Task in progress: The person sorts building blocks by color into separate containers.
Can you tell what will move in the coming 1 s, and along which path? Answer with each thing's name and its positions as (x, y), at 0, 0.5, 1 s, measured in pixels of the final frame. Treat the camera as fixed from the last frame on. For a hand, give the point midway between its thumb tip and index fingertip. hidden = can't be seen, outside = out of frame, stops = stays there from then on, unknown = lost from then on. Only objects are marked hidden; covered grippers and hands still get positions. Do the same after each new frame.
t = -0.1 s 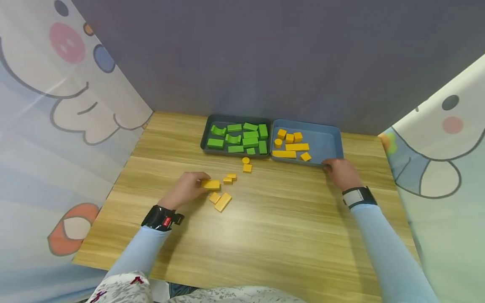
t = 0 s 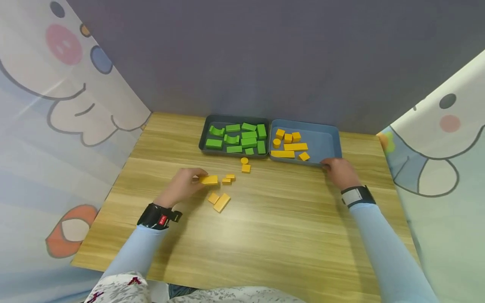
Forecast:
yellow rectangular block: (209, 179) (238, 153) (282, 131)
left hand: (203, 182) (233, 156) (280, 134)

